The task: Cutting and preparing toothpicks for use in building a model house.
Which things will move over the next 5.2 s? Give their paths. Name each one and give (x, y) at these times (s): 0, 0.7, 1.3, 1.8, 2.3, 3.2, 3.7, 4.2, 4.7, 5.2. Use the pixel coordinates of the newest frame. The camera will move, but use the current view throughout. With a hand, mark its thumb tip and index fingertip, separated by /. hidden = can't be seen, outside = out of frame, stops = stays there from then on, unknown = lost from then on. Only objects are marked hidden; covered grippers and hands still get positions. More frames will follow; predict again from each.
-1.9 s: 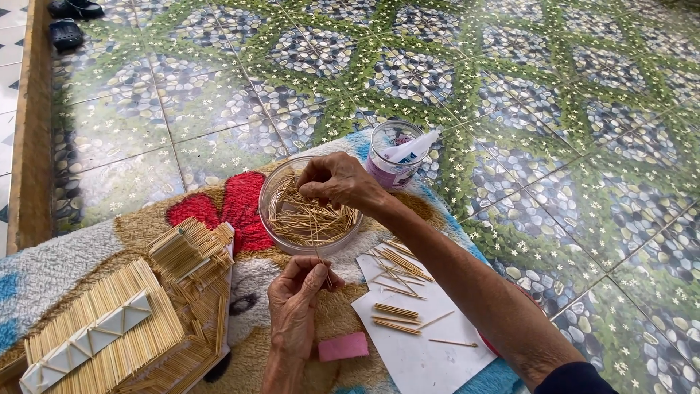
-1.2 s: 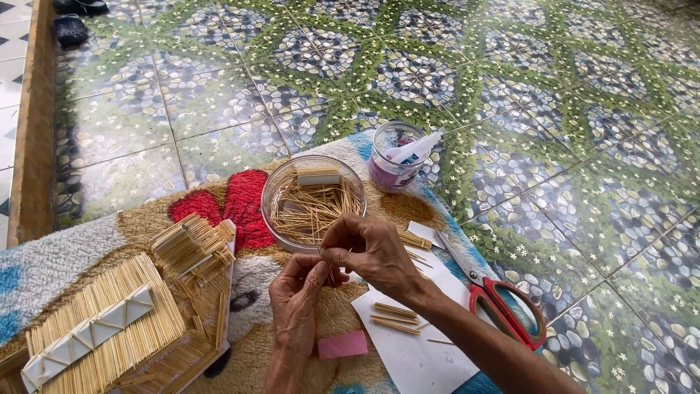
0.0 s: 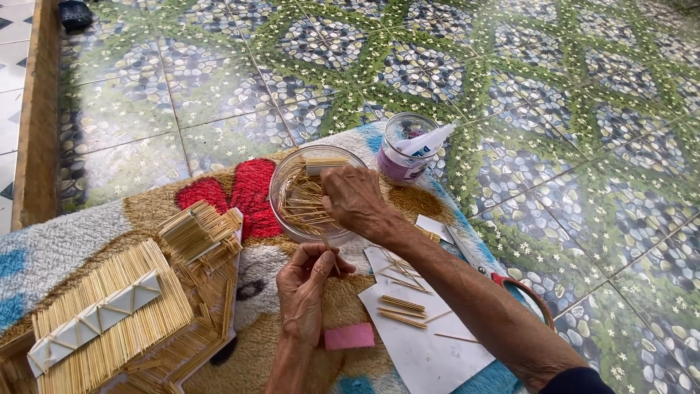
right hand: (327, 189)/(335, 194) (315, 200)/(318, 194) (299, 180)/(310, 185) (306, 194)/(306, 189) (317, 195)/(319, 191) (346, 238)/(345, 234) (344, 213)/(340, 198) (333, 240)/(334, 233) (336, 247)/(338, 241) (343, 218)/(342, 215)

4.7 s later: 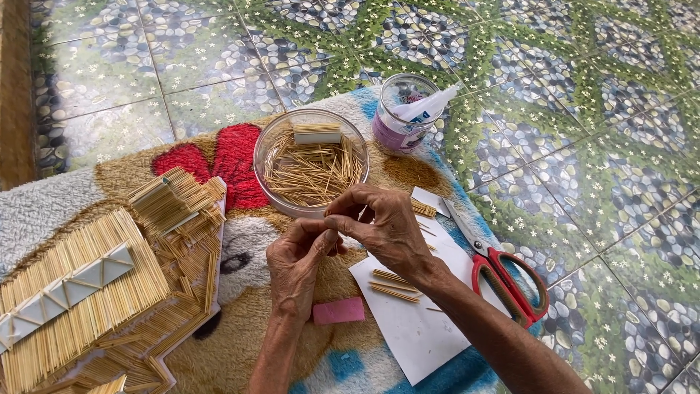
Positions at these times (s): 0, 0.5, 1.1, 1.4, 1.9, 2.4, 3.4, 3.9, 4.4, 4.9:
small bundle of toothpicks: (331, 231) (331, 225) (317, 221) (320, 221) (314, 222) (325, 225) (314, 222) stops
left hand: (334, 230)/(334, 230) (338, 241)/(334, 228) (324, 232)/(322, 224) (326, 233)/(323, 225) (318, 232)/(318, 223) (328, 236)/(325, 227) (321, 232)/(321, 227) (318, 229)/(319, 224) (322, 232)/(323, 227) (324, 233)/(324, 226)
right hand: (327, 222)/(329, 216) (335, 192)/(334, 189) (312, 168)/(322, 176) (304, 179)/(313, 181) (330, 175)/(331, 172) (321, 216)/(320, 211) (308, 175)/(305, 173) (319, 190)/(309, 166) (311, 171)/(305, 153) (321, 151)/(316, 142)

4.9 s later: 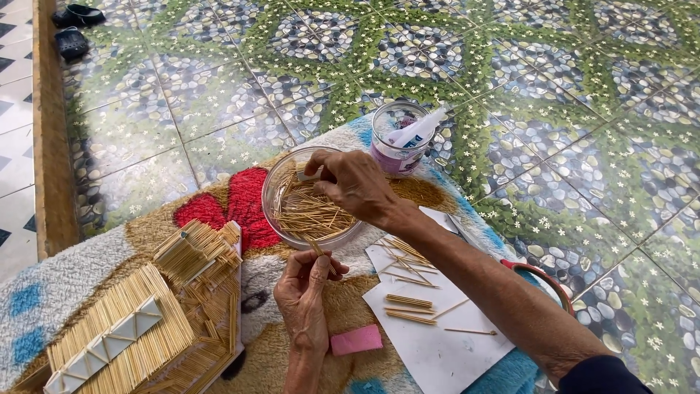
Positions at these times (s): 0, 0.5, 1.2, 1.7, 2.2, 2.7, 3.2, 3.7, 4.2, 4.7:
small bundle of toothpicks: (318, 251) (319, 251) (318, 252) (318, 253) (315, 253) (311, 253) (315, 253) (323, 252) (303, 250) (303, 251)
left hand: (328, 263)/(327, 256) (325, 262)/(327, 255) (325, 262)/(326, 257) (324, 262)/(326, 255) (322, 263)/(323, 256) (317, 262)/(319, 257) (323, 262)/(323, 258) (330, 264)/(329, 255) (311, 260)/(312, 256) (310, 260)/(312, 257)
right hand: (318, 183)/(312, 176) (295, 212)/(306, 213) (313, 190)/(313, 190) (304, 213)/(312, 217) (302, 219)/(299, 212) (311, 223)/(304, 203) (321, 258)/(322, 246) (325, 259)/(326, 250) (298, 205)/(305, 211) (281, 206)/(293, 214)

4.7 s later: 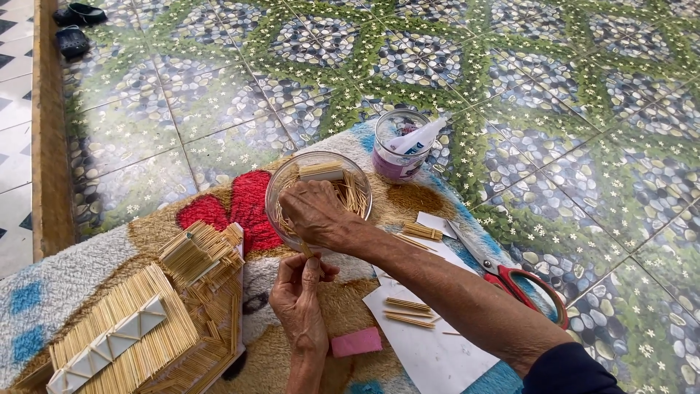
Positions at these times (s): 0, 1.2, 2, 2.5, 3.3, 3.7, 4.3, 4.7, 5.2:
small bundle of toothpicks: (308, 254) (303, 254) (305, 254) (302, 253) (304, 251) (302, 252) (294, 254) (300, 257) (309, 257)
right hand: (286, 208)/(297, 217) (301, 193)/(300, 190) (302, 179)/(304, 187) (323, 193)/(332, 197) (393, 113)/(387, 111) (289, 193)/(293, 205) (306, 219)/(304, 217) (313, 267)/(308, 257) (317, 278)/(317, 254)

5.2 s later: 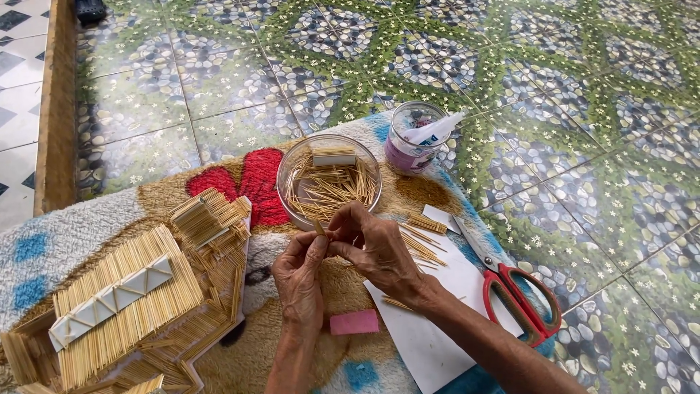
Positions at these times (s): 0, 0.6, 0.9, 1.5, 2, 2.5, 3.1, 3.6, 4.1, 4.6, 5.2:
small bundle of toothpicks: (320, 231) (342, 240) (382, 232) (382, 240) (366, 244) (349, 238) (345, 233) (341, 234) (339, 235) (342, 235) (341, 244)
pink sandpaper piece: (354, 322) (354, 322) (354, 322) (354, 322) (354, 322) (354, 322) (374, 246) (378, 194) (379, 196) (368, 202) (349, 233)
left hand: (322, 243)/(325, 237) (345, 249)/(344, 242) (336, 245)/(339, 235) (333, 241)/(339, 236) (363, 251)/(363, 242) (355, 244)/(353, 243) (348, 252)/(349, 241) (346, 251)/(348, 244) (345, 252)/(349, 245) (346, 247)/(350, 248) (342, 244)/(351, 247)
right hand: (326, 252)/(330, 228) (341, 241)/(339, 237) (383, 230)/(380, 222) (379, 240)/(377, 235) (369, 239)/(369, 234) (371, 268)/(374, 254) (385, 263)/(380, 243) (378, 207)/(370, 193) (378, 205)/(369, 195) (372, 217)/(359, 204) (361, 236)/(344, 224)

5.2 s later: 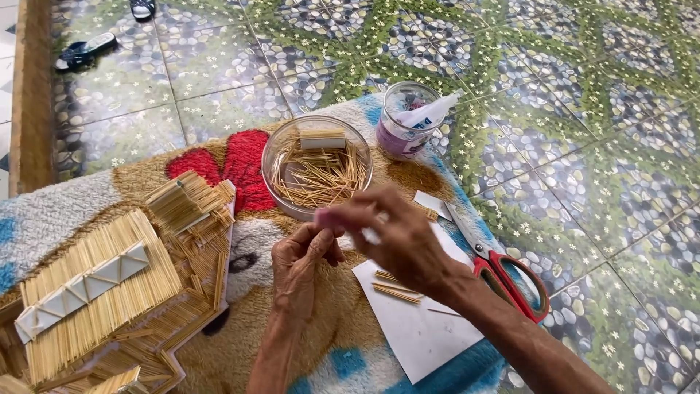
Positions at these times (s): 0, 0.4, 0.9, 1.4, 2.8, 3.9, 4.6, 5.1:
small bundle of toothpicks: (328, 231) (331, 223) (329, 220) (330, 221) (315, 222) (333, 229) (318, 229) (319, 216)
pink sandpaper piece: (337, 220) (365, 183) (361, 186) (363, 191) (350, 285) (350, 285) (336, 222) (339, 191)
left hand: (329, 231)/(339, 235) (337, 235)/(336, 236) (326, 231)/(338, 236) (334, 235)/(334, 237) (320, 234)/(324, 225) (334, 234)/(336, 231) (315, 228)/(323, 230) (320, 230)/(326, 229)
right hand: (349, 223)/(331, 210) (370, 195)/(359, 173) (365, 198)/(355, 179) (366, 202)/(358, 185) (323, 238)/(323, 242) (328, 217)/(327, 213) (343, 232)/(325, 219) (348, 197)/(327, 192)

